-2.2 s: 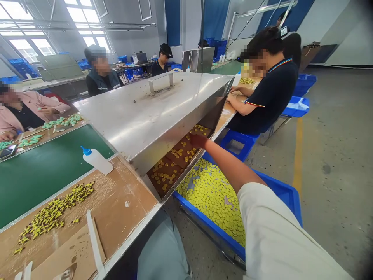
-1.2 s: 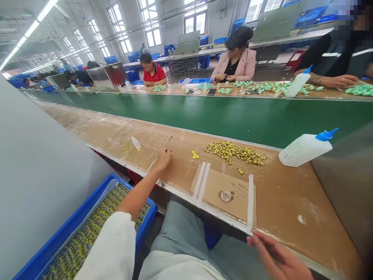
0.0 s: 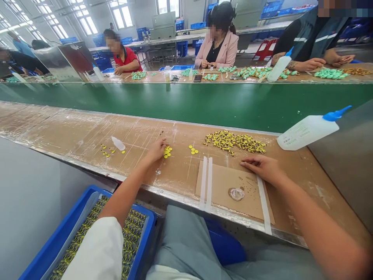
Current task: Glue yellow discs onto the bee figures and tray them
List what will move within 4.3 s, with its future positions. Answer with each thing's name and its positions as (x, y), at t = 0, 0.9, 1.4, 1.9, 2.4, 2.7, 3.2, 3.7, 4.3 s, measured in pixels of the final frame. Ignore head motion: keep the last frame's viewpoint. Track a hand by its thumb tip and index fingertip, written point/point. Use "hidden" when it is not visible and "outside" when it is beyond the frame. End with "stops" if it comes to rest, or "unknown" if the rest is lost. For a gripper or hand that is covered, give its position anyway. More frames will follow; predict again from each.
yellow disc: hidden hidden hidden hidden (230, 241) (217, 209) (221, 189) (218, 186) (218, 186)
yellow and black bee figure: hidden hidden hidden (259, 164) (256, 172) (253, 178) (248, 189) (242, 190) (241, 189)
left hand: (165, 147)/(167, 140) (195, 169)/(195, 160) unknown
right hand: (241, 163)/(243, 162) (250, 160)/(249, 157) (257, 160)/(253, 154) (260, 165)/(255, 157) (249, 164)/(249, 162) (260, 169)/(262, 165) (249, 192)/(251, 190) (246, 192)/(245, 192) (246, 191)/(246, 190)

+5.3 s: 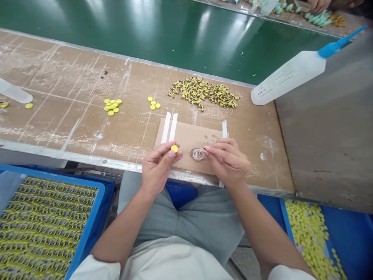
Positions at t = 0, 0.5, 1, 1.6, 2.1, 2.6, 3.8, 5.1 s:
yellow disc: (175, 149) (174, 149) (193, 167) (198, 173) (196, 172) (195, 171) (196, 187) (196, 218)
yellow and black bee figure: (202, 150) (212, 148) (219, 165) (207, 173) (204, 172) (201, 171) (199, 185) (199, 213)
left hand: (174, 152)/(174, 143) (174, 153)/(172, 143) (191, 169)/(194, 159) (195, 175)/(200, 165) (194, 173)/(199, 164) (194, 173)/(197, 164) (199, 189)/(195, 178) (197, 215)/(190, 206)
right hand: (206, 151)/(206, 151) (213, 149)/(218, 144) (225, 166)/(230, 162) (213, 175)/(218, 172) (210, 174)/(214, 171) (206, 173)/(210, 172) (204, 184)/(209, 180) (204, 209)/(214, 205)

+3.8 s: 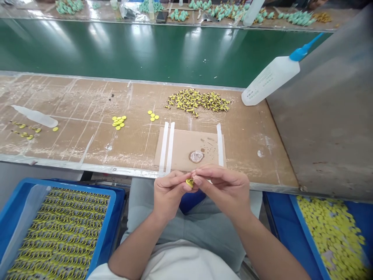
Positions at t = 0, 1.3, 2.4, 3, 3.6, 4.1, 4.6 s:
yellow disc: (189, 183) (189, 207) (190, 184) (189, 181) (185, 180) (176, 182) (156, 191)
yellow and black bee figure: (192, 181) (191, 203) (194, 183) (192, 181) (189, 181) (180, 183) (162, 189)
left hand: (193, 185)/(189, 176) (191, 206)/(184, 198) (189, 191)/(180, 176) (188, 188)/(176, 173) (185, 187)/(172, 169) (175, 192)/(169, 182) (162, 202)/(143, 181)
right hand: (196, 180)/(198, 175) (195, 199)/(200, 194) (198, 187)/(205, 186) (197, 185)/(205, 182) (194, 186)/(201, 184) (185, 188)/(190, 186) (167, 189)/(171, 187)

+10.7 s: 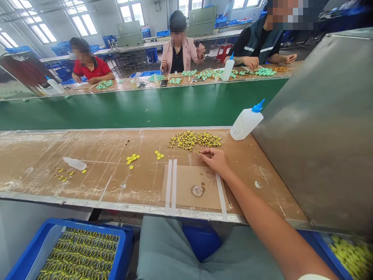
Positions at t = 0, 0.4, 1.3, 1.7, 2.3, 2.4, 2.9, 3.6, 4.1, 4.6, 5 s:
yellow disc: hidden hidden (179, 243) (167, 212) (168, 189) (168, 189) (167, 188) (167, 189) (167, 190) (180, 201) (184, 205)
yellow and black bee figure: (199, 152) (215, 165) (214, 169) (204, 185) (199, 187) (199, 187) (198, 187) (196, 188) (201, 186) (199, 196) (189, 205)
right hand: (199, 154)/(201, 154) (216, 167)/(214, 166) (215, 170)/(215, 168) (207, 186)/(209, 183) (201, 188)/(202, 184) (201, 189)/(202, 185) (201, 189)/(201, 186) (200, 190)/(197, 187) (203, 187)/(203, 180) (202, 196)/(206, 193) (194, 206)/(196, 202)

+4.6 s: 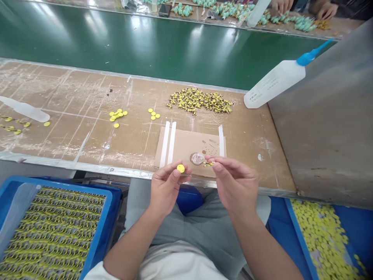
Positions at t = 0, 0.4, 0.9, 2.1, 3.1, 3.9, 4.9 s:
yellow disc: (181, 168) (187, 173) (186, 176) (187, 176) (190, 210) (193, 234) (199, 209)
yellow and black bee figure: (209, 164) (196, 175) (193, 176) (191, 177) (192, 207) (197, 229) (205, 207)
left hand: (180, 170)/(180, 162) (187, 177)/(185, 168) (186, 178)/(184, 169) (189, 180)/(185, 171) (193, 220)/(182, 203) (192, 236)/(184, 223) (194, 206)/(182, 193)
right hand: (214, 165)/(219, 162) (202, 176)/(207, 172) (199, 178)/(204, 175) (196, 177)/(200, 177) (195, 203)/(199, 197) (202, 229)/(208, 222) (213, 215)/(227, 214)

